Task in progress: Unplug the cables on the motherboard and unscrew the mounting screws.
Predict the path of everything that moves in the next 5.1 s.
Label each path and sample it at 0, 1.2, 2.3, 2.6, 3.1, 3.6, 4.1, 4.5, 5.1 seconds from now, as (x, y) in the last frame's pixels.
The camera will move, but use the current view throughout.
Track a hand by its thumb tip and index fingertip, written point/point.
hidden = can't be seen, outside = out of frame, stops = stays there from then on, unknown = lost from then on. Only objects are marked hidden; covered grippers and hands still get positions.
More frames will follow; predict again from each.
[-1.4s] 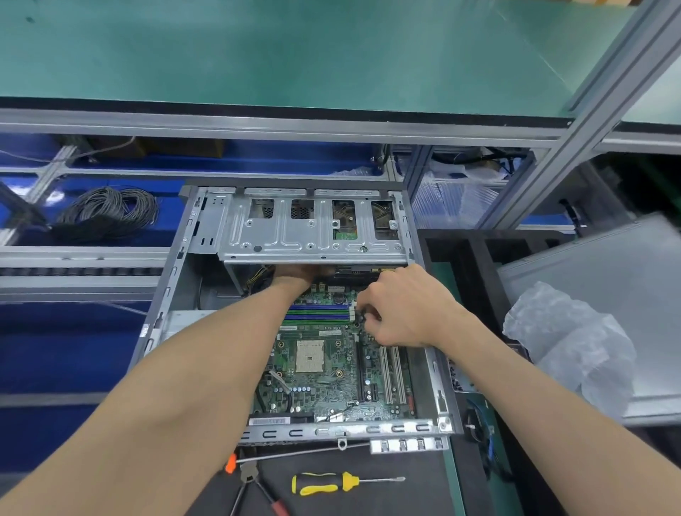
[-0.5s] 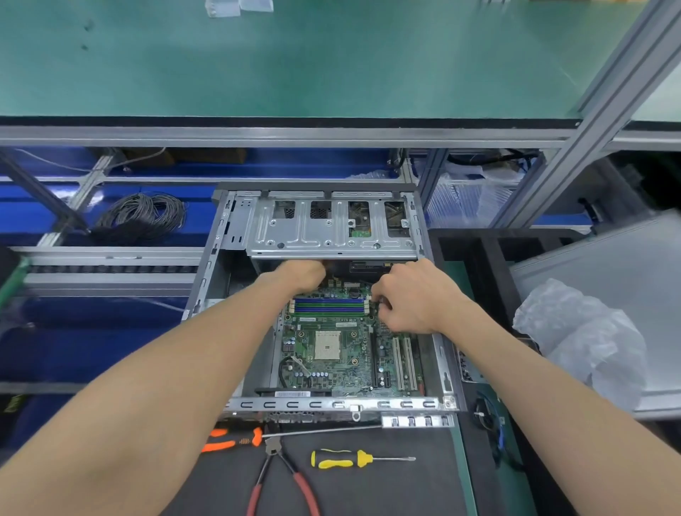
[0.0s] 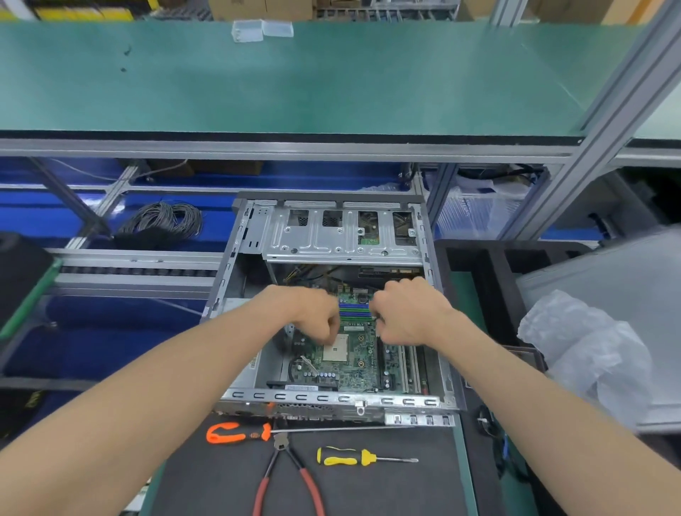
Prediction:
left hand: (320, 335)/(328, 344) (327, 372)/(322, 369) (324, 373)/(325, 370) (324, 371)/(326, 369) (326, 377)/(328, 364) (314, 367)/(313, 372) (304, 359)/(307, 361) (319, 368)/(320, 371) (342, 349)/(343, 356)
right hand: (381, 317)/(381, 318) (377, 384)/(362, 380) (361, 381)/(362, 379) (356, 382)/(357, 382) (355, 372)/(354, 368) (356, 357)/(327, 367) (332, 376)/(321, 383) (350, 381)/(357, 390) (359, 360)/(348, 364)

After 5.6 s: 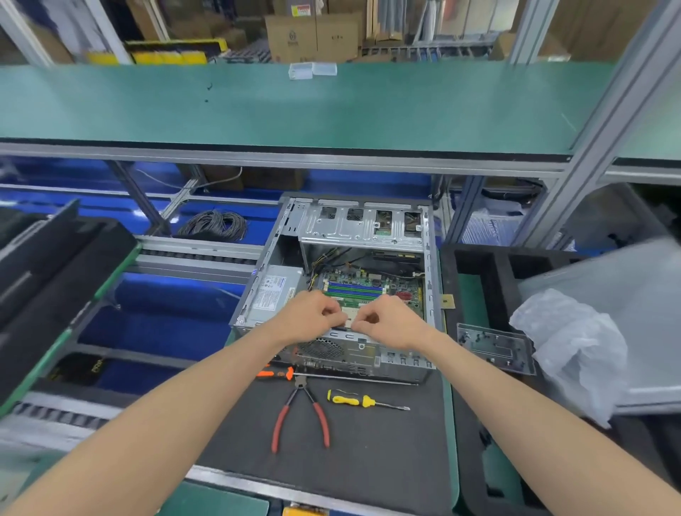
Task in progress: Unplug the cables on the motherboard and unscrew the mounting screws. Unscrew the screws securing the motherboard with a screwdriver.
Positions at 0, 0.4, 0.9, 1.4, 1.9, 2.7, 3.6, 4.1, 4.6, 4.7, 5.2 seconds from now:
long screwdriver with orange and black handle: (309, 376) (309, 376) (309, 376) (294, 362) (322, 227) (342, 144) (319, 179) (322, 197) (323, 202) stops
left hand: (346, 312)/(337, 327) (308, 315)/(301, 318) (262, 384)/(273, 362) (265, 364)/(272, 348) (329, 303)/(338, 295) (306, 261)/(305, 247) (318, 161)/(319, 155) (318, 177)/(323, 175) stops
right hand: (353, 321)/(356, 333) (323, 339)/(326, 338) (318, 382)/(309, 368) (309, 368)/(297, 354) (318, 226)/(312, 240) (326, 184)/(323, 194) (321, 217)/(324, 227) (319, 229)/(325, 234) stops

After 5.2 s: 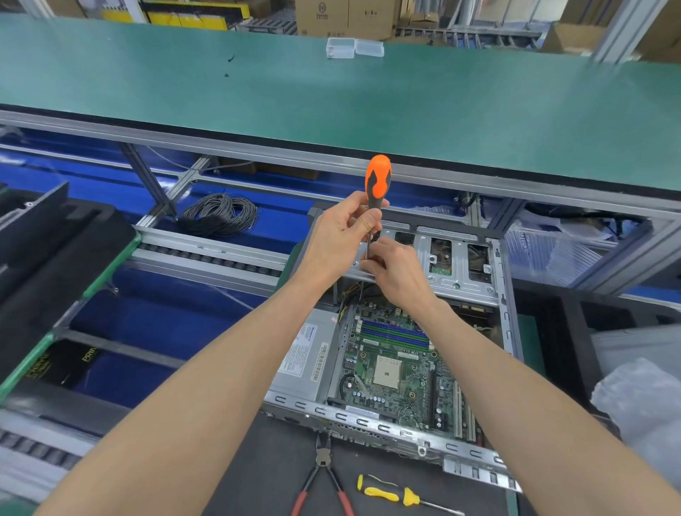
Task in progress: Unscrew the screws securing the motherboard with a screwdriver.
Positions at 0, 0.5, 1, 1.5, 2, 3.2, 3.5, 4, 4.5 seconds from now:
left hand: (374, 209)/(385, 202) (374, 207)/(383, 200) (375, 208)/(385, 201) (373, 210)/(386, 203) (371, 209)/(386, 206) (385, 223)/(379, 208) (377, 223)/(382, 209) (370, 219)/(378, 208) (382, 223)/(384, 219)
right hand: (364, 261)/(372, 267) (364, 261)/(370, 266) (365, 262)/(372, 267) (363, 262)/(371, 268) (362, 263)/(373, 268) (348, 179)/(375, 178) (360, 185)/(360, 157) (348, 192)/(360, 147) (356, 193)/(375, 158)

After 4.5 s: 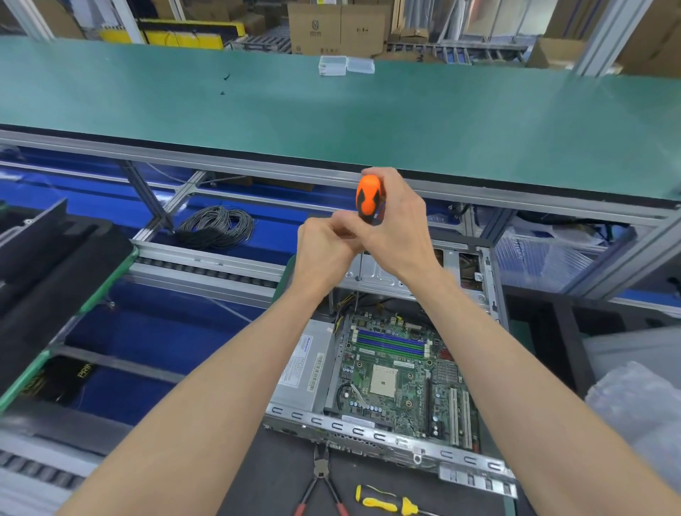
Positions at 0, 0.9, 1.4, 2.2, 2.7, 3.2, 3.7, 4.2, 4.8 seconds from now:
long screwdriver with orange and black handle: (363, 236) (360, 232) (355, 231) (363, 232) (366, 232) (368, 220) (374, 209) (373, 204) (403, 148)
left hand: (372, 235)/(374, 231) (370, 235)/(373, 224) (364, 222)/(373, 198) (387, 227)/(374, 220) (352, 214)/(355, 215) (331, 305)/(336, 312) (357, 311)/(347, 309) (351, 309)/(348, 313) (339, 314)/(343, 321)
right hand: (347, 208)/(364, 173) (366, 234)/(366, 181) (357, 248)/(350, 252) (344, 254)/(356, 254) (359, 249)/(360, 257) (364, 235)/(364, 247) (368, 225)/(367, 237) (368, 221)/(366, 232) (392, 177)/(388, 194)

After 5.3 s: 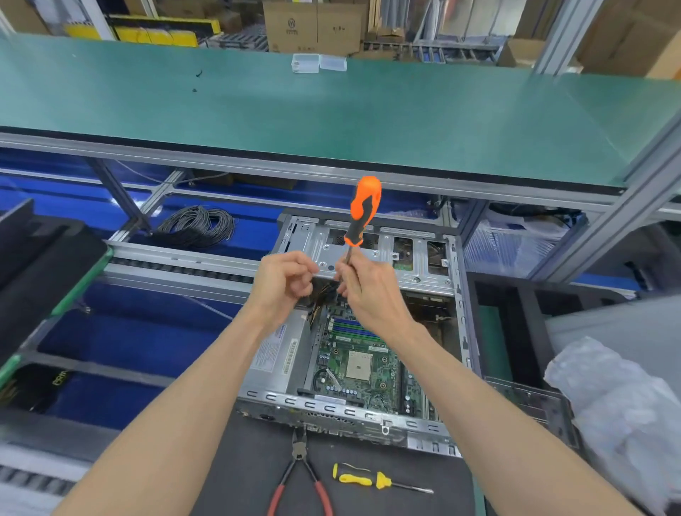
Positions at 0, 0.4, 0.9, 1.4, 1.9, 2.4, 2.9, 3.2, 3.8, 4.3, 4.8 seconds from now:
long screwdriver with orange and black handle: (351, 248) (339, 261) (334, 261) (334, 260) (327, 260) (329, 260) (329, 259) (328, 261) (323, 260) stops
left hand: (305, 274)/(317, 273) (314, 251)/(323, 251) (334, 260)/(340, 258) (330, 257)/(337, 251) (333, 260)/(339, 257) (342, 248)/(314, 264) (343, 254)/(332, 255) (339, 253)/(341, 254) (333, 258)/(322, 263) (336, 255)/(332, 258) (334, 270)/(330, 272)
right hand: (343, 259)/(343, 267) (331, 273)/(331, 278) (330, 271)/(327, 262) (325, 272)/(331, 281) (301, 204)/(321, 188) (302, 214)/(330, 219) (301, 232)/(320, 213) (323, 232)/(318, 217) (320, 239)/(307, 226) (320, 234)/(311, 224) (320, 238)/(313, 226)

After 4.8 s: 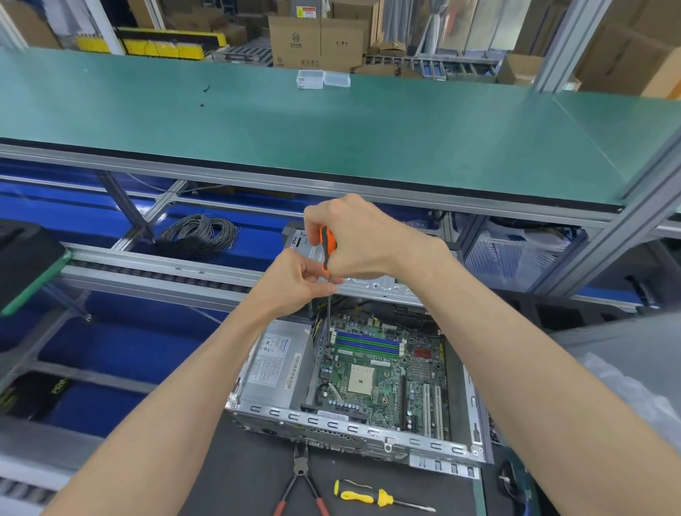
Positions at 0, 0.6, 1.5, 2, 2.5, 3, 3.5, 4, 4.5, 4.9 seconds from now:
long screwdriver with orange and black handle: (329, 272) (337, 272) (333, 278) (332, 279) (334, 279) (332, 276) (329, 274) (331, 257) (347, 229) (374, 223)
left hand: (338, 286)/(335, 287) (344, 295)/(344, 288) (339, 308)/(333, 305) (341, 309)/(332, 308) (342, 312)/(331, 312) (338, 314)/(337, 317) (339, 307)/(337, 313) (328, 327)/(327, 313) (342, 340)/(333, 329) (335, 324)/(326, 332)
right hand: (326, 256)/(318, 243) (315, 229)/(329, 230) (314, 238)/(324, 234) (320, 239)/(321, 237) (340, 255)/(323, 253) (324, 254)/(317, 237) (300, 243)/(315, 219) (308, 218)/(337, 220) (326, 178)/(356, 187) (355, 172)/(385, 180)

